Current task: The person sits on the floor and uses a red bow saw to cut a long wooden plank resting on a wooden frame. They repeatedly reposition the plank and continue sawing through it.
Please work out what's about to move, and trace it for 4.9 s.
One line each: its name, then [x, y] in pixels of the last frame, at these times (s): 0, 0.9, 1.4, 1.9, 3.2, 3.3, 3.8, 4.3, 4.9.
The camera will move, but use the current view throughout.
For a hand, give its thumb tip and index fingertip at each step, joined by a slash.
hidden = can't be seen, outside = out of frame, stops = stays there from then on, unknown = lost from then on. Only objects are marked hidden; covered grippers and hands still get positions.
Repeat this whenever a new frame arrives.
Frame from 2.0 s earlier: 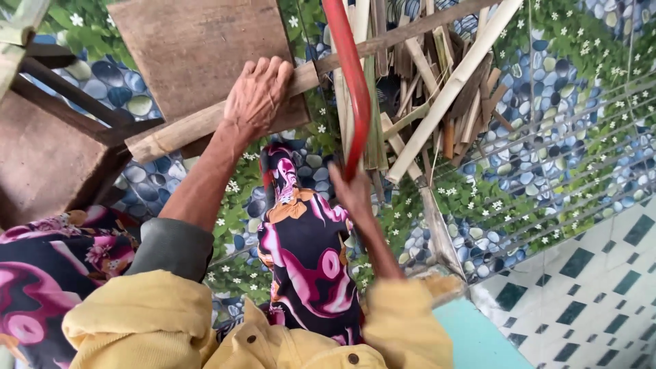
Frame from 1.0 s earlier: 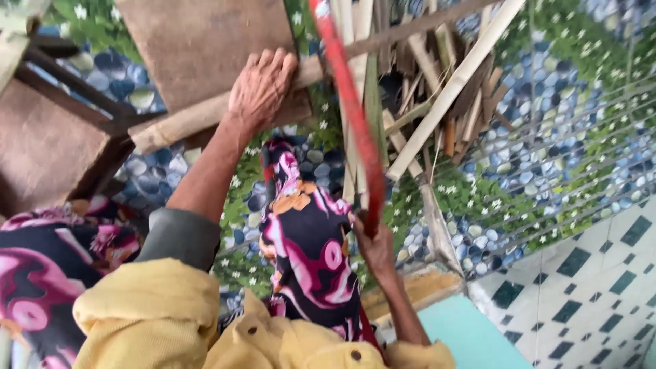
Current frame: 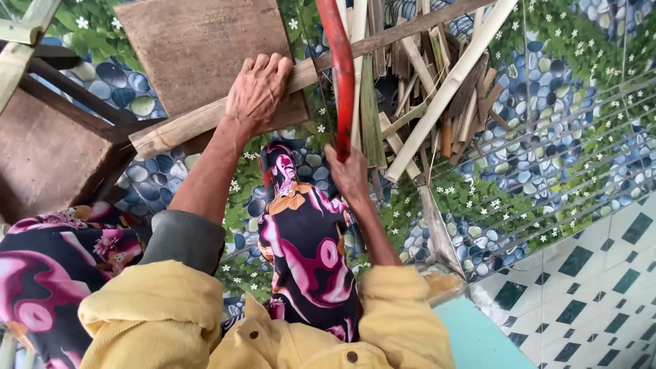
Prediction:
red bow saw: [342, 56] [358, 102] [348, 82] [341, 40] [374, 78] [355, 87] [347, 37] [369, 48] [386, 56]
left hand: [271, 86]/[283, 73] [276, 82]/[280, 71] [265, 83]/[278, 69] [274, 83]/[281, 71] [269, 83]/[278, 70] [276, 77]/[280, 71] [282, 105]/[281, 81] [282, 90]/[282, 77] [296, 96]/[283, 76]
right hand: [327, 147]/[330, 156] [349, 214]/[347, 203] [338, 192]/[343, 182] [321, 131]/[326, 146] [347, 197]/[356, 178] [345, 194]/[354, 180] [328, 148]/[347, 135] [323, 152]/[333, 144] [335, 166]/[339, 158]

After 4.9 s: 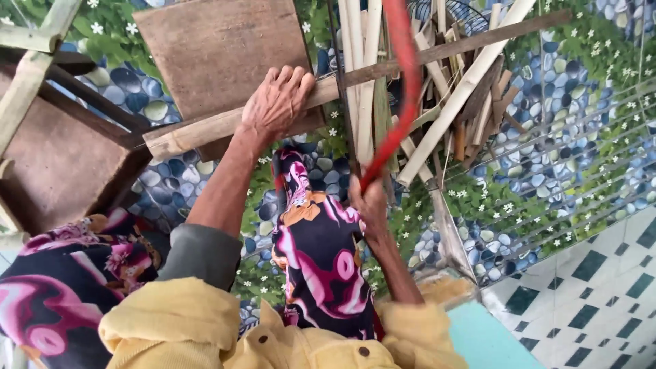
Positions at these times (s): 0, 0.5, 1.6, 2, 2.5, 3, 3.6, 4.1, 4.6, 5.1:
red bow saw: [408, 67] [425, 131] [389, 91] [370, 108] [384, 88] [381, 64] [372, 48] [373, 65] [377, 85] [384, 118]
left hand: [316, 106]/[303, 86] [316, 111]/[302, 87] [299, 99]/[305, 89] [306, 103]/[304, 87] [299, 98]/[305, 87] [297, 104]/[305, 87] [296, 101]/[303, 89] stops
right hand: [354, 177]/[358, 168] [381, 242]/[385, 236] [359, 190]/[364, 190] [367, 220]/[375, 211] [361, 198]/[369, 191] [350, 160]/[367, 146] [341, 134]/[355, 127] [350, 150]/[355, 146] [364, 188]/[371, 179] [371, 236]/[383, 226]

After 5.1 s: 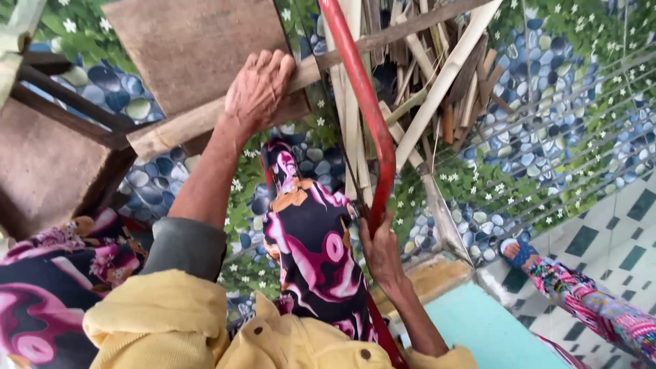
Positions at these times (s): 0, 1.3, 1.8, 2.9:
red bow saw: [368, 100] [362, 90] [372, 97] [339, 33]
left hand: [279, 84]/[285, 73] [273, 90]/[283, 71] [290, 94]/[284, 70] [277, 85]/[280, 72]
right hand: [362, 221]/[374, 210] [353, 203]/[362, 192] [357, 205]/[367, 184] [330, 123]/[339, 115]

